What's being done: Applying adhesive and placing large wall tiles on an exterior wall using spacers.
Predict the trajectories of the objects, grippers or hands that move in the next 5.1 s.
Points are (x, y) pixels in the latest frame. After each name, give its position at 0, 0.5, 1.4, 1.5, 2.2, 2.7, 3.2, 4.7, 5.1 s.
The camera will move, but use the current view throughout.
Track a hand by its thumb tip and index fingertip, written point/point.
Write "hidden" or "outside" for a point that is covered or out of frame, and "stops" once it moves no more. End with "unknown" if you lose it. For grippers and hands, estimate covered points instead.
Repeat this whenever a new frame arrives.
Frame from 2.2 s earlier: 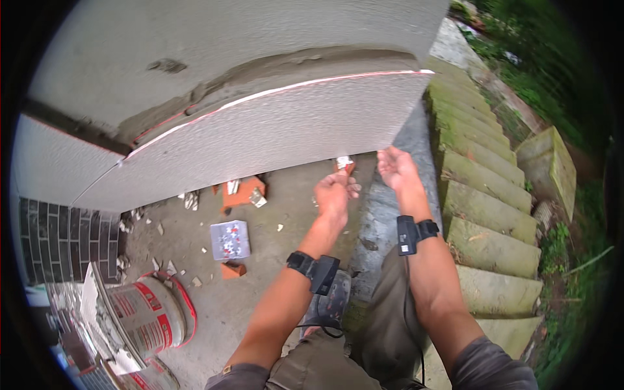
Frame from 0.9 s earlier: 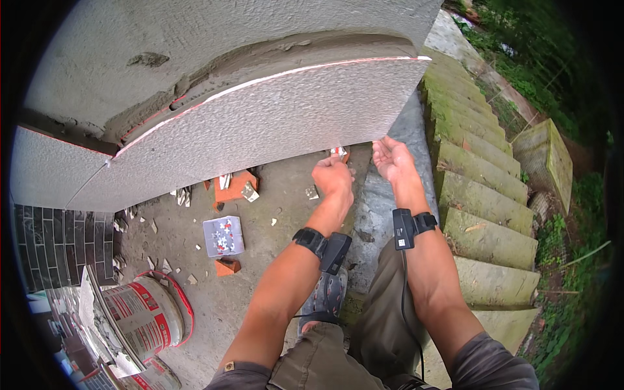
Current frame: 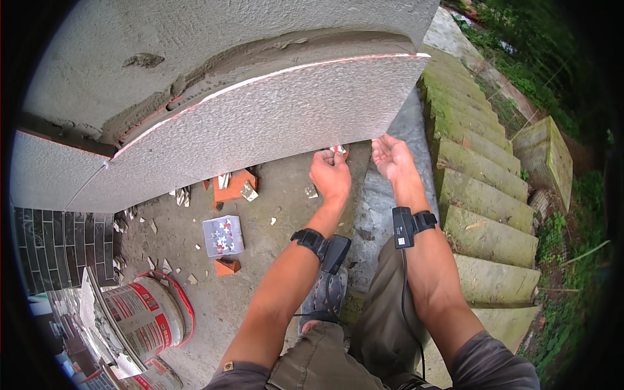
left hand: (337, 153)/(334, 155) (337, 152)/(335, 154) (338, 147)/(337, 152) (340, 147)/(339, 151) (344, 149)/(345, 148) (348, 151)/(348, 149) (347, 151)/(347, 146) (293, 175)/(294, 180) (226, 195)/(228, 188)
right hand: (384, 134)/(379, 133) (386, 134)/(379, 133) (388, 133)/(383, 134) (391, 132)/(385, 132) (403, 127)/(393, 128) (407, 126)/(398, 128) (405, 128)/(398, 129) (404, 130)/(393, 132) (365, 157)/(363, 162)

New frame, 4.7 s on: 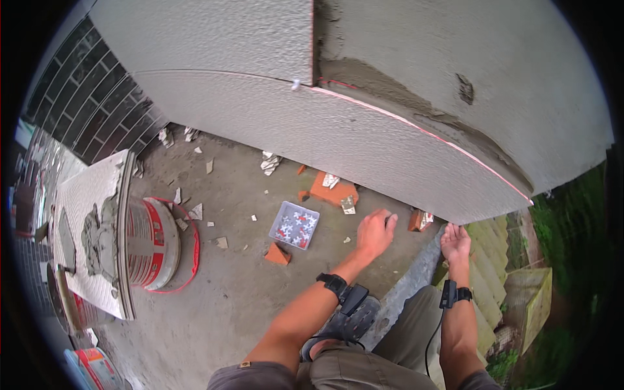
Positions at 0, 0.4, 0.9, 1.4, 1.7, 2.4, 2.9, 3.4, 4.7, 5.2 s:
left hand: (391, 216)/(386, 219) (315, 192)/(319, 187) (302, 168)/(310, 165) (305, 171)/(313, 169) stops
right hand: (461, 226)/(452, 223) (434, 232)/(429, 234) (343, 194)/(346, 197) (334, 181)/(341, 187) (335, 180)/(343, 188) (336, 180)/(344, 187) (336, 179)/(344, 187) (336, 179)/(344, 187) (336, 179)/(343, 186) (342, 185)/(350, 192)

